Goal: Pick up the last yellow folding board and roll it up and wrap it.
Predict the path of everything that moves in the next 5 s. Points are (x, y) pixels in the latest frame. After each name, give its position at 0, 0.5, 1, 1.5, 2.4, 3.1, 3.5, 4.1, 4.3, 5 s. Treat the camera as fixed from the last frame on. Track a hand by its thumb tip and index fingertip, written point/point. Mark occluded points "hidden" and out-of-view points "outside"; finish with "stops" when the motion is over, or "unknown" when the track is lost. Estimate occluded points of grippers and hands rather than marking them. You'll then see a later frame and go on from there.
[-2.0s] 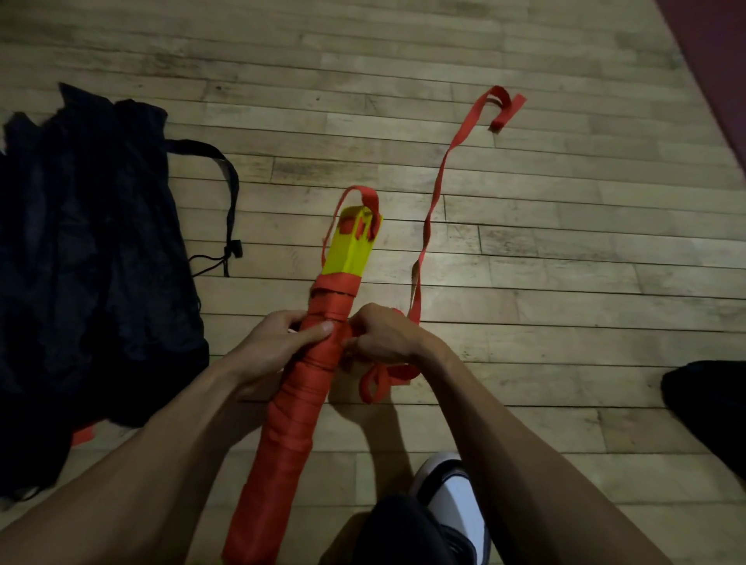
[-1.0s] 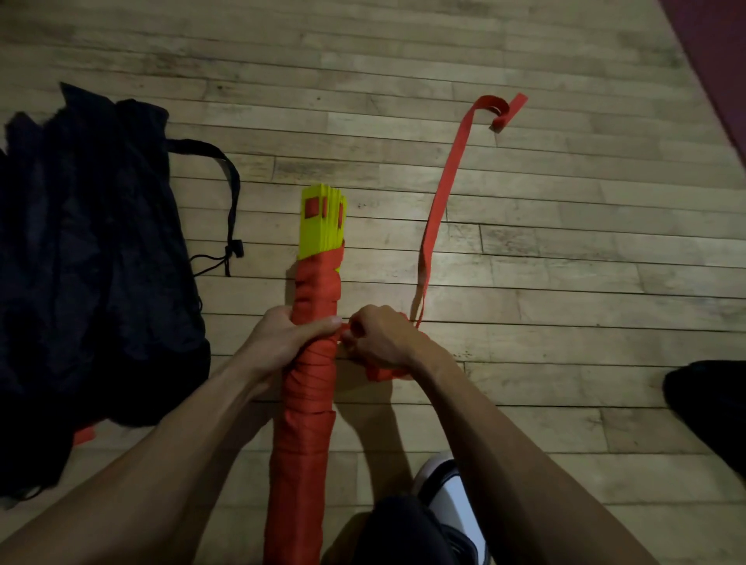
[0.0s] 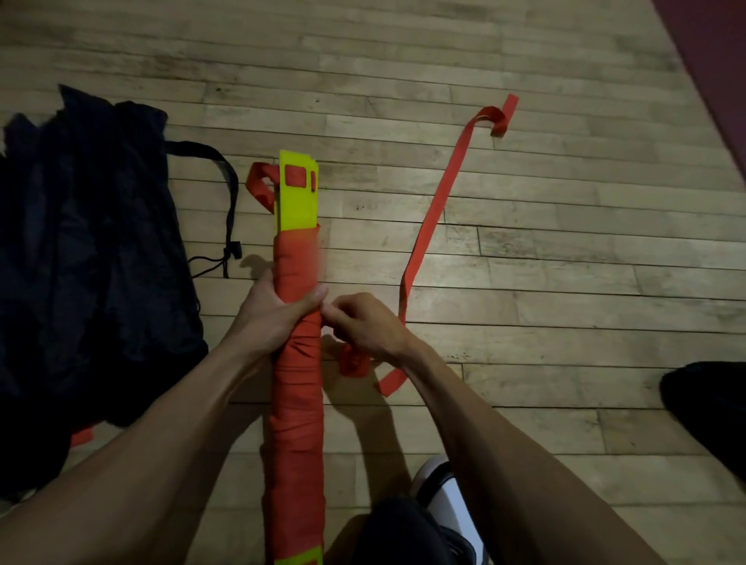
yellow folding board with red strap: (298, 367) (301, 378) (298, 379) (303, 379) (298, 374) (302, 386) (311, 385) (282, 393) (295, 393) (307, 398)
left hand: (332, 287)/(310, 275) (310, 281)/(328, 283) (338, 307)/(316, 298) (326, 309)/(309, 280) (321, 287)/(323, 298) (334, 300)/(328, 303) (341, 286)/(329, 287) (330, 314)/(307, 300) (314, 282)/(317, 299) (336, 333)/(337, 323)
right hand: (319, 302)/(326, 331) (330, 308)/(340, 335) (333, 315)/(338, 339) (335, 310)/(341, 333) (348, 320)/(359, 329) (358, 314)/(356, 323) (342, 316)/(349, 332) (331, 313)/(336, 333) (323, 304)/(335, 328) (344, 315)/(348, 330)

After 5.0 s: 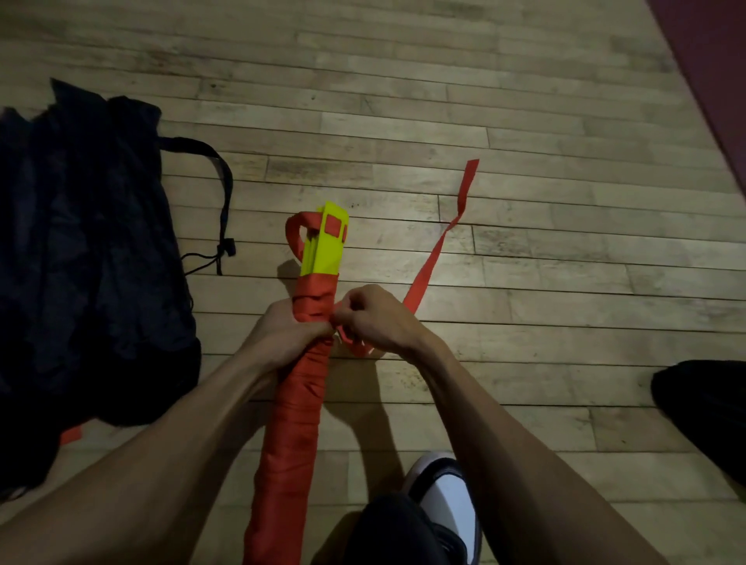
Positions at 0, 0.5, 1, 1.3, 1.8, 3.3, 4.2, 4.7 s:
yellow folding board with red strap: (300, 396) (307, 403) (313, 398) (315, 397) (310, 398) (330, 398) (334, 403) (322, 404)
left hand: (329, 331)/(331, 320) (341, 313)/(331, 304) (332, 295)/(338, 301) (327, 291)/(328, 299) (349, 295)/(320, 283) (328, 294)/(337, 284) (332, 306)/(335, 282) (339, 294)/(329, 297)
right hand: (338, 313)/(342, 328) (340, 306)/(342, 333) (343, 297)/(340, 310) (346, 302)/(344, 301) (352, 315)/(350, 307) (352, 296)/(354, 287) (337, 302)/(362, 287) (350, 285)/(363, 278)

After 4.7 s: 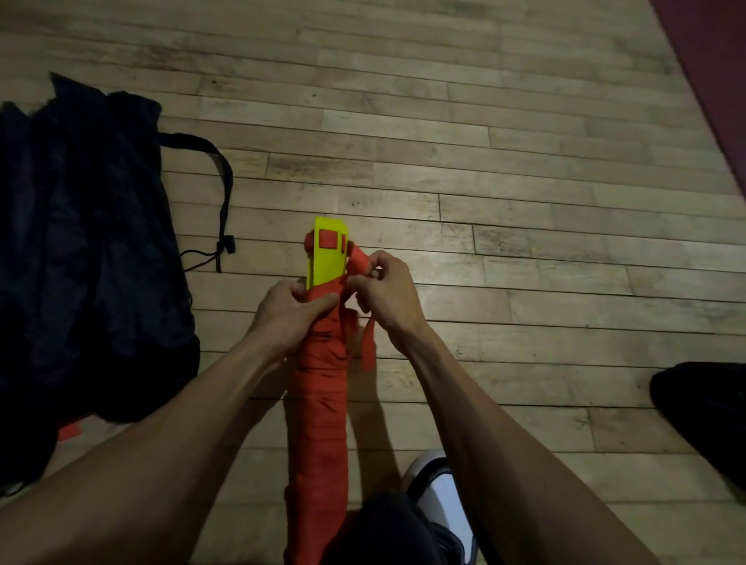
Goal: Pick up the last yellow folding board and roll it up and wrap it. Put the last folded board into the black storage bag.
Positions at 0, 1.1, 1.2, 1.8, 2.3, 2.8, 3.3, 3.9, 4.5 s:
yellow folding board with red strap: (321, 402) (324, 411) (321, 410) (326, 409) (384, 395) (477, 413) (538, 407) (358, 351) (313, 390)
narrow black storage bag: (705, 409) (705, 409) (705, 409) (705, 409) (705, 409) (705, 409) (700, 403) (495, 293) (455, 258)
left hand: (339, 292)/(328, 295) (320, 276)/(345, 289) (337, 281)/(341, 283) (360, 275)/(357, 270) (470, 303)/(446, 273) (573, 371)/(566, 341) (624, 391)/(621, 354) (433, 296)/(427, 260) (392, 303)/(380, 276)
right hand: (350, 283)/(363, 277) (351, 287)/(359, 279) (348, 285)/(358, 279) (355, 272)/(367, 269) (467, 308)/(467, 299) (601, 356)/(580, 374) (652, 419)/(652, 411) (429, 304)/(420, 292) (408, 297)/(421, 276)

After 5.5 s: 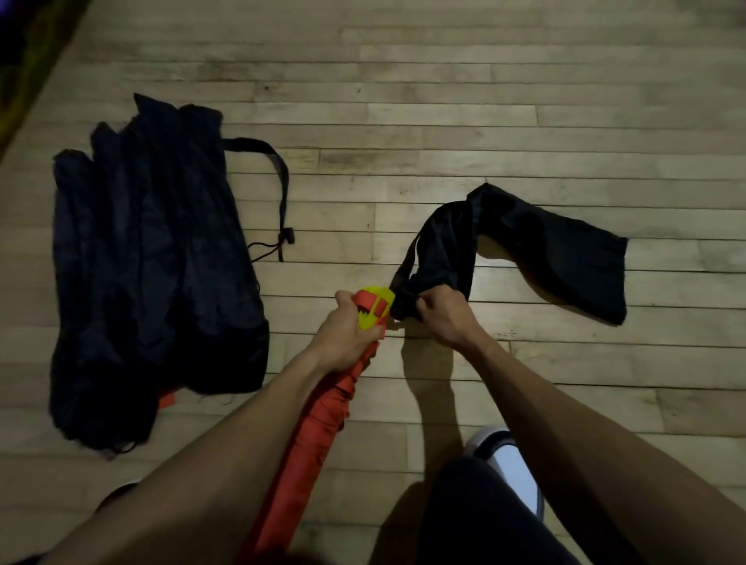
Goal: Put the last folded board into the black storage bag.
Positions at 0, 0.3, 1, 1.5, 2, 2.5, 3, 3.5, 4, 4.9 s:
yellow folding board with red strap: (315, 431) (303, 422) (284, 413) (329, 387) (443, 374) (426, 381) (370, 396) (342, 400) (367, 393) (379, 379)
narrow black storage bag: (490, 227) (488, 226) (477, 229) (456, 233) (424, 229) (411, 233) (385, 245) (378, 244) (394, 234) (387, 227)
left hand: (381, 326)/(358, 303) (368, 315)/(359, 312) (335, 307)/(336, 312) (386, 286)/(387, 287) (527, 291)/(519, 294) (498, 295)/(497, 296) (437, 307)/(446, 313) (408, 300)/(394, 294) (399, 279)/(394, 275) (421, 293)/(394, 274)
right hand: (420, 301)/(421, 319) (404, 288)/(422, 292) (410, 301)/(410, 274) (456, 260)/(454, 238) (535, 303)/(530, 276) (514, 302)/(518, 311) (428, 275)/(439, 278) (407, 258)/(403, 257) (410, 289)/(416, 291) (419, 278)/(425, 286)

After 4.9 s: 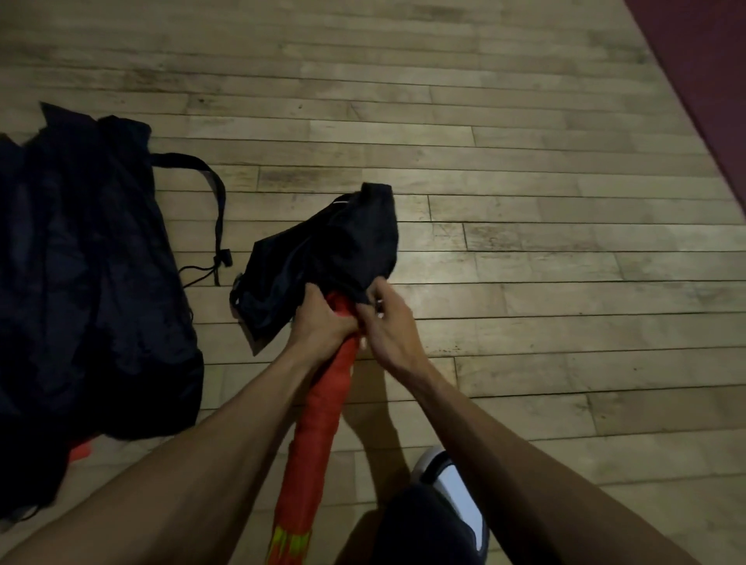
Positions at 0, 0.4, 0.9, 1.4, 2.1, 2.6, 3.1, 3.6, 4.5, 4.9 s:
yellow folding board with red strap: (323, 408) (354, 379) (349, 363) (367, 350) (366, 350) (349, 313) (350, 308) hidden hidden hidden
narrow black storage bag: (329, 247) (332, 243) (345, 235) (361, 210) (363, 210) (345, 194) (349, 199) (337, 197) (326, 242) (181, 239)
left hand: (364, 315)/(337, 296) (333, 261)/(358, 272) (333, 292)/(345, 312) (338, 302)/(346, 325) (344, 318)/(340, 308) (327, 255)/(333, 294) (317, 287)/(332, 295) (335, 306)/(351, 317) (336, 264)/(332, 288) (205, 266)/(185, 278)
right hand: (361, 300)/(366, 308) (368, 308)/(377, 317) (367, 300)/(373, 308) (381, 296)/(384, 301) (378, 296)/(379, 298) (369, 304)/(371, 306) (377, 302)/(370, 293) (343, 320)/(347, 328) (318, 309)/(342, 291) (136, 332)/(179, 294)

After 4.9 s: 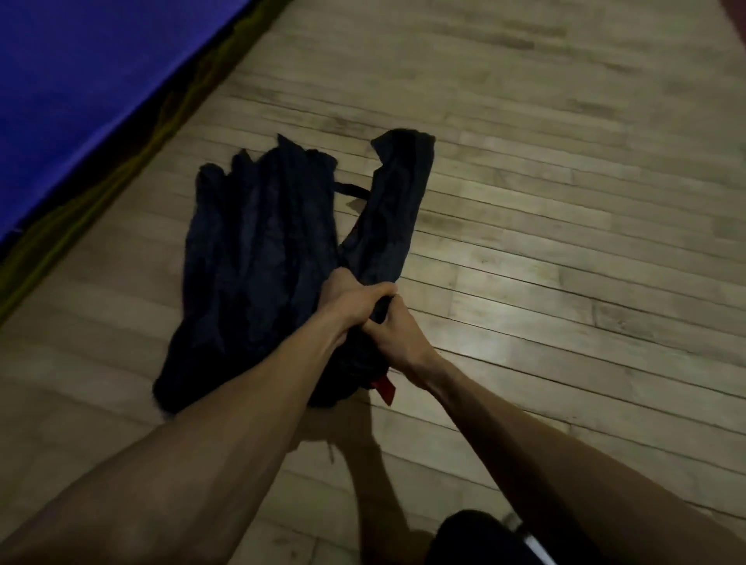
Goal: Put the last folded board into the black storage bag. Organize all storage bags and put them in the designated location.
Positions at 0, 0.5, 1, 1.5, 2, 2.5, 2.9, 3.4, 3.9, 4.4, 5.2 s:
narrow black storage bag: (375, 256) (275, 262) (270, 259) (270, 259) (272, 266) (273, 275) (276, 240) outside hidden hidden hidden
bunch of filled black storage bags: (259, 268) (259, 268) (259, 268) (259, 268) (251, 282) (264, 294) (267, 270) (227, 69) outside hidden hidden
left hand: (397, 282)/(369, 286) (283, 289)/(234, 280) (265, 288)/(243, 283) (273, 283)/(227, 269) (261, 252)/(238, 277) (279, 274)/(277, 288) (275, 236)/(265, 241) outside unknown
right hand: (345, 318)/(367, 297) (250, 326)/(280, 306) (263, 315)/(269, 283) (264, 289)/(292, 275) (255, 278)/(309, 287) (258, 291)/(281, 294) (256, 247)/(283, 255) outside unknown

